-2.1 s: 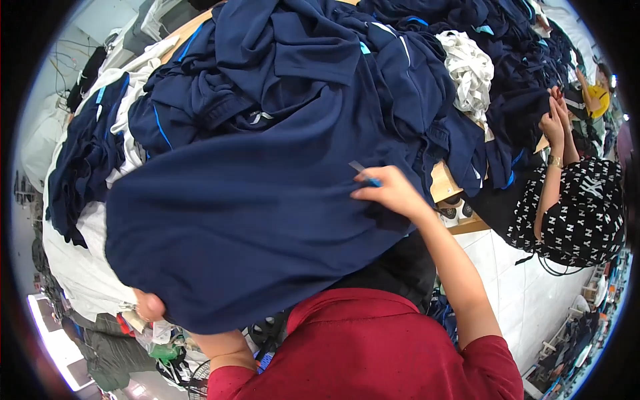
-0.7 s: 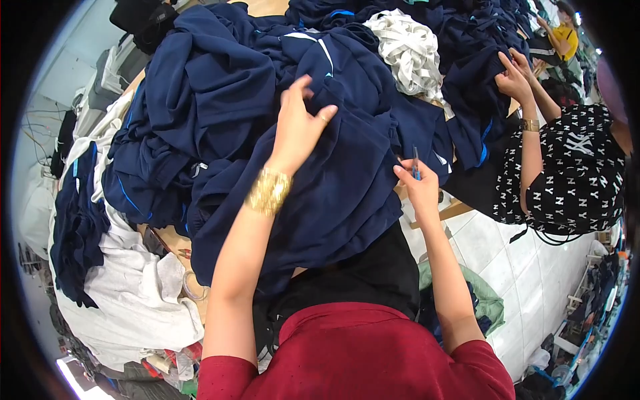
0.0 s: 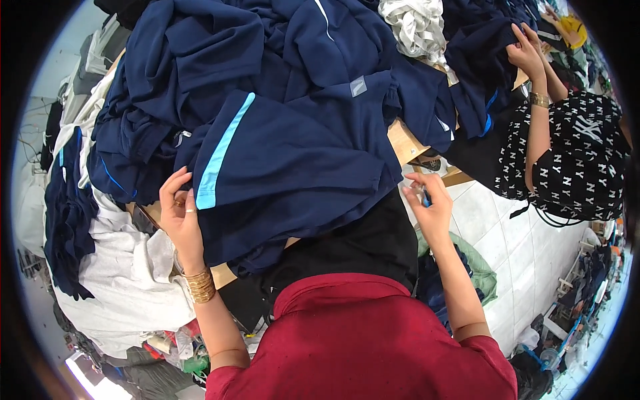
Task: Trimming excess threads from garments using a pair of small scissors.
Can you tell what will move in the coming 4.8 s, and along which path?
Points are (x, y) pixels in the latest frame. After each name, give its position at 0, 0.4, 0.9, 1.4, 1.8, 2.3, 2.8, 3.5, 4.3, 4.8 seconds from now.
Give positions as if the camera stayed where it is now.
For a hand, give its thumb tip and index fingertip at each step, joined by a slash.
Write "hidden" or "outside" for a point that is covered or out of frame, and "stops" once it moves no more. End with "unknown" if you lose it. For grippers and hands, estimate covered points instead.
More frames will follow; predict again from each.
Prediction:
navy shorts with light blue stripes: (295, 170) (291, 161) (272, 170) (272, 165) (264, 161) (270, 169) (284, 173) (276, 169) (266, 154) (273, 174)
blue thread snips: (423, 194) (390, 178) (390, 177) (378, 175) (378, 178) (377, 168) (414, 164) (346, 207) (331, 192) (400, 142)
left hand: (191, 190)/(187, 174) (329, 209)/(330, 182) (342, 188)/(334, 185) (310, 189)/(307, 193) (296, 186)/(295, 192) (337, 224)/(321, 211) (161, 296)/(181, 305) (251, 184)/(248, 176) (287, 200)/(257, 163) (258, 199)/(266, 213)
right hand: (406, 190)/(409, 177) (366, 180)/(372, 173) (361, 179)/(360, 169) (356, 195)/(353, 181) (361, 196)/(355, 194) (356, 183)/(350, 171) (401, 162)/(401, 160) (318, 214)/(314, 185) (301, 208)/(302, 197) (364, 143)/(362, 145)

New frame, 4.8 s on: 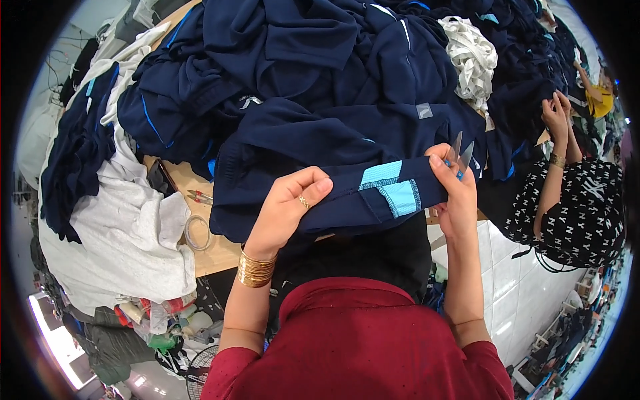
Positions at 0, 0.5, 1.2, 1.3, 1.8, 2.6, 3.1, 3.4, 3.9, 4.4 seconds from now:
navy shorts with light blue stripes: (330, 165) (330, 164) (321, 172) (321, 172) (326, 156) (404, 167) (465, 229) (468, 272) (443, 214) (449, 179)
blue thread snips: (459, 164) (461, 162) (407, 29) (392, 40) (401, 52) stops
red thread snips: (200, 197) (200, 197) (200, 197) (200, 197) (200, 197) (200, 197) (200, 197) (200, 197) (204, 226) (210, 256)
left hand: (329, 181)/(328, 196) (334, 192)/(329, 200) (237, 195)/(220, 185) (238, 193)/(219, 179) (300, 217)/(306, 209) (466, 188)/(463, 203) outside/(524, 368) (521, 299)/(502, 275) (219, 185)/(204, 186) (207, 261)/(210, 243)
right hand: (431, 157)/(427, 159) (432, 159)/(428, 161) (394, 39)/(416, 19) (389, 48)/(409, 27) (285, 178)/(283, 175) (512, 174)/(518, 170) (487, 235)/(484, 219) (479, 234)/(477, 218) (451, 194)/(445, 176) (480, 122)/(469, 105)

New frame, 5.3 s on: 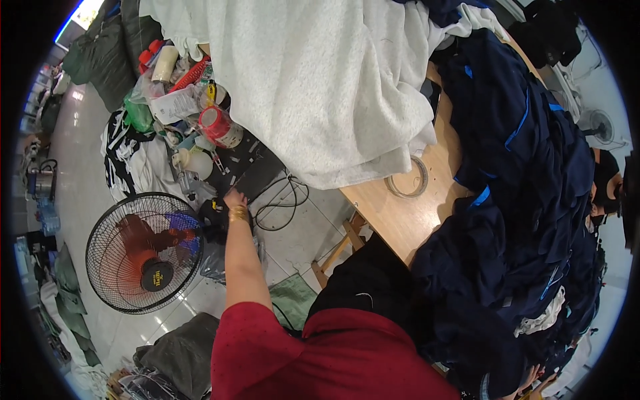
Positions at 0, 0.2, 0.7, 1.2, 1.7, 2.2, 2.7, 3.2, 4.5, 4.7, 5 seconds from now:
navy shorts with light blue stripes: (475, 345) (480, 355) (492, 360) (482, 328) (461, 393) (475, 372) (517, 360) (500, 378) (489, 368) (507, 378) (509, 366)
left hand: (233, 186)/(234, 184) (267, 190)/(266, 185) (485, 328)/(508, 312) (527, 296)/(521, 306) outside (500, 350)/(506, 344) (542, 357)/(534, 360) (514, 372)/(532, 363) (535, 331)/(542, 338) (510, 319)/(519, 325) (550, 293)/(552, 306)
right hand: (525, 367)/(529, 359) (524, 370)/(527, 363) (484, 396)/(487, 388) outside (455, 383)/(469, 381) outside (490, 366)/(517, 363) (532, 385)/(529, 378) (513, 377)/(541, 369) unknown

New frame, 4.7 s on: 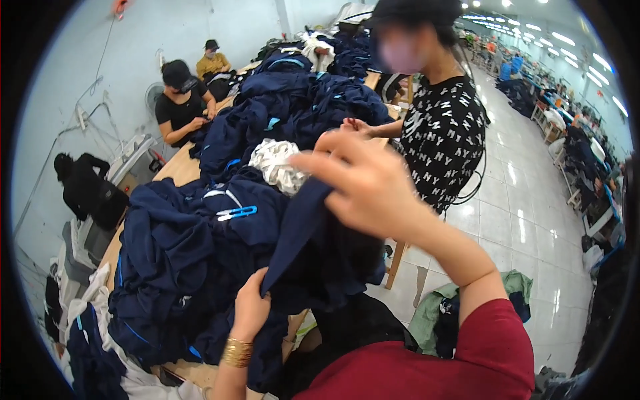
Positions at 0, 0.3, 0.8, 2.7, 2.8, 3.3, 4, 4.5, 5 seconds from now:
navy shorts with light blue stripes: (320, 245) (306, 260) (284, 305) (239, 308) (229, 311) (218, 321) (217, 328) (219, 322) (230, 315)
blue thread snips: (237, 213) (237, 213) (237, 213) (248, 232) (258, 247) (194, 302) (177, 314) (223, 258) (291, 335)
left hand: (261, 291)/(265, 270) (197, 303)/(208, 284) (191, 371)/(205, 359) (184, 303)/(171, 301) (183, 305)/(177, 301) (169, 328)/(176, 327) (168, 328)/(177, 325) (170, 382)/(172, 380) (204, 336)/(202, 332)
right hand: (337, 184)/(304, 163) (397, 166)/(377, 152) (288, 57)/(268, 52) (248, 246)/(256, 251) (263, 253)/(272, 254) (206, 311)/(201, 294) (186, 314)/(182, 303) (224, 259)/(231, 252) (295, 329)/(271, 324)

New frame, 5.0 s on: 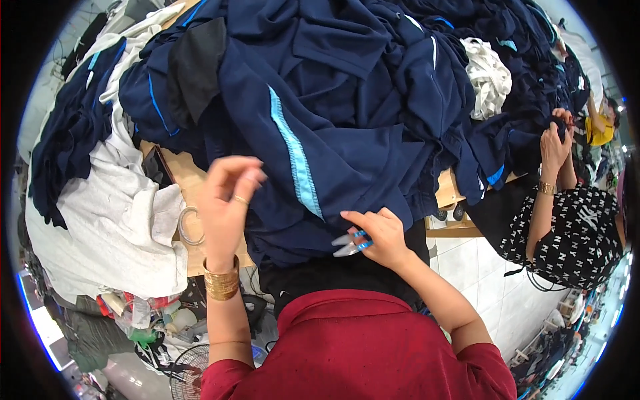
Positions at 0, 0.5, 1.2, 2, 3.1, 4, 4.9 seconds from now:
blue thread snips: (353, 243) (405, 178) (402, 226) (423, 207) (403, 213) (391, 218) (394, 222)
left hand: (254, 175)/(255, 165) (351, 205)/(371, 200) (338, 225)/(346, 202) (341, 222)/(355, 202) (337, 219)/(353, 207) (342, 220)/(362, 214) (341, 216)/(368, 227)
right hand: (357, 234)/(345, 213) (384, 183)/(390, 190) (368, 218)/(378, 208) (390, 214)/(398, 209) (391, 223)/(407, 203) (384, 228)/(400, 210) (384, 233)/(402, 213)

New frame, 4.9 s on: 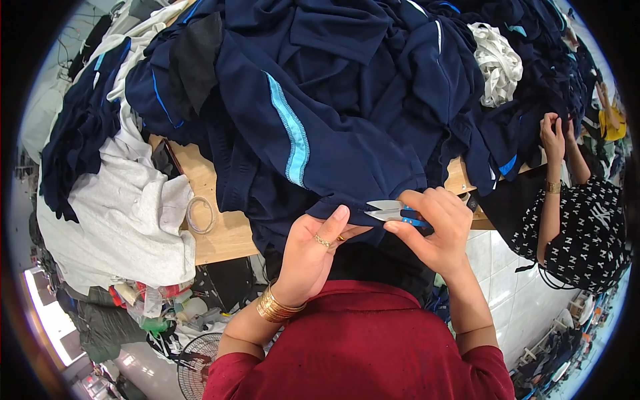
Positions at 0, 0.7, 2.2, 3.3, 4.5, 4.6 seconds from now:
left hand: (340, 206)/(368, 218) (332, 204)/(365, 219) (339, 208)/(370, 219) (342, 212)/(369, 206) (337, 217)/(358, 207) (338, 219)/(358, 207)

